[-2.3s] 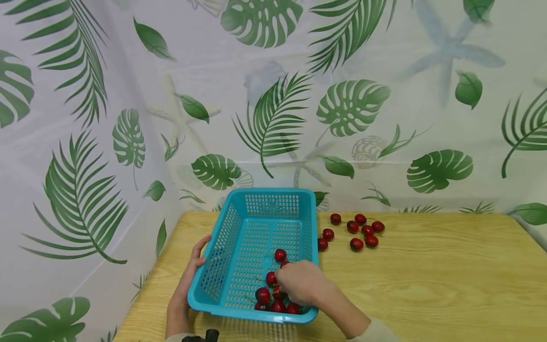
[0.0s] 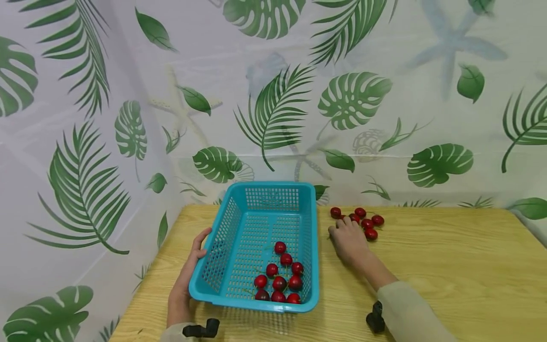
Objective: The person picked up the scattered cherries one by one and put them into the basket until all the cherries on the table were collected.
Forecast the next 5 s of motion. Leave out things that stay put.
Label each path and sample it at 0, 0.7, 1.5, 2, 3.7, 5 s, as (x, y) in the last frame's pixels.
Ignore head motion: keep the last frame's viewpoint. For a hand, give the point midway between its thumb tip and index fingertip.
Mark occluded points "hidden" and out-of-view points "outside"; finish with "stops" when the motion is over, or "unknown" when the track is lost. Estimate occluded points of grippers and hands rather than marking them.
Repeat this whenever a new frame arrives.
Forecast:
red cherry: hidden hidden (341, 231) (344, 241) (275, 259) (270, 259)
right hand: (334, 229) (335, 233) (348, 220) (352, 224) (290, 251) (291, 251)

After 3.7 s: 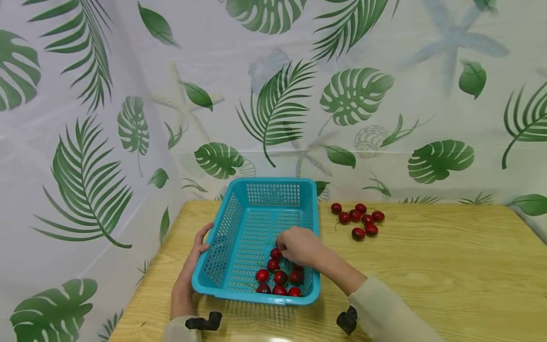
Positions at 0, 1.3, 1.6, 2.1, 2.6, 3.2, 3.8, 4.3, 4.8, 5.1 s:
red cherry: (344, 218) (344, 218) (344, 218) (344, 218) (344, 218) (342, 217) (339, 219) (323, 197) (265, 234) (270, 239)
right hand: (291, 246) (293, 247) (288, 225) (337, 223) (340, 229) (341, 228) (346, 227) (331, 213) (286, 240) (288, 240)

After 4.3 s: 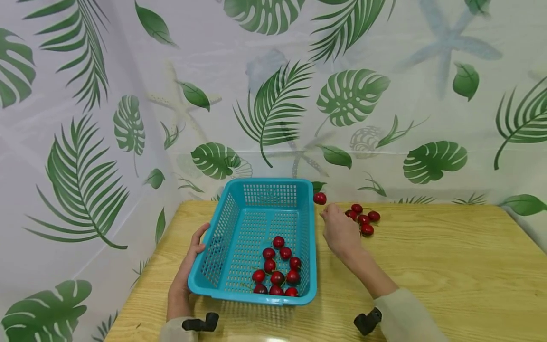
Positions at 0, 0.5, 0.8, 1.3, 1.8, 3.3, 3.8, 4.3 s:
red cherry: (320, 198) (263, 234) (267, 239) (271, 242) (272, 242) hidden hidden hidden
right hand: (328, 213) (283, 240) (285, 240) (287, 246) (289, 245) (283, 237) (282, 234) (280, 231)

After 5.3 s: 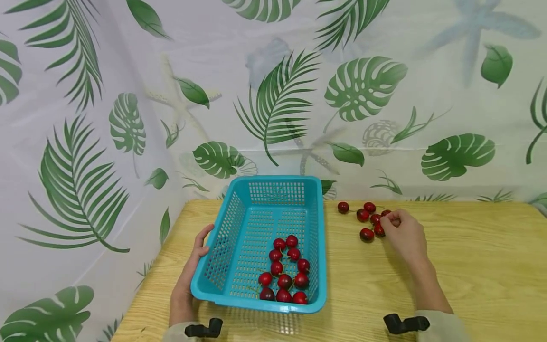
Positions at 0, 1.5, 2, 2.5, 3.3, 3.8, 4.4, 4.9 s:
red cherry: (367, 235) (367, 235) (358, 236) (355, 233) (353, 217) (339, 209) (267, 266) (263, 286)
right hand: (380, 215) (369, 228) (370, 230) (370, 232) (372, 218) (357, 215) (294, 259) (286, 271)

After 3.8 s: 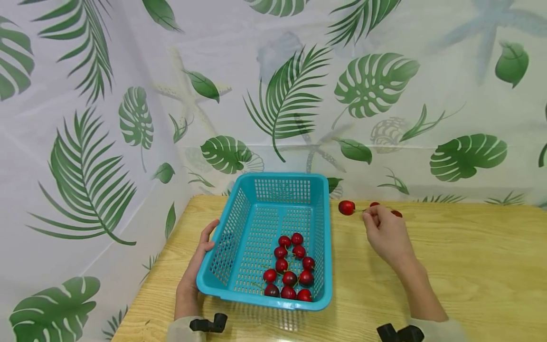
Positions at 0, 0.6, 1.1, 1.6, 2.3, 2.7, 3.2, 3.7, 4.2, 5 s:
red cherry: (346, 207) (272, 262) (268, 282) (269, 272) stops
right hand: (364, 213) (300, 255) (291, 267) (297, 270) (291, 266) (291, 241) (348, 213) (382, 227) (392, 230) (377, 231)

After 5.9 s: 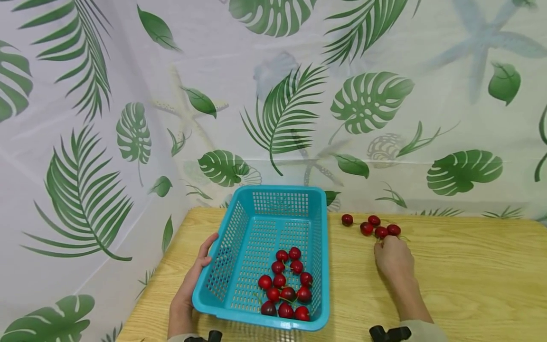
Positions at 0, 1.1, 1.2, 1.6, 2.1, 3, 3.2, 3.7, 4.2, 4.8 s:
red cherry: (380, 232) (353, 213) (348, 212) (304, 220) (295, 230) (301, 243) stops
right hand: (381, 243) (371, 223) (366, 223) (327, 226) (310, 234) (307, 240) (308, 219) (350, 227) (353, 233) (356, 238)

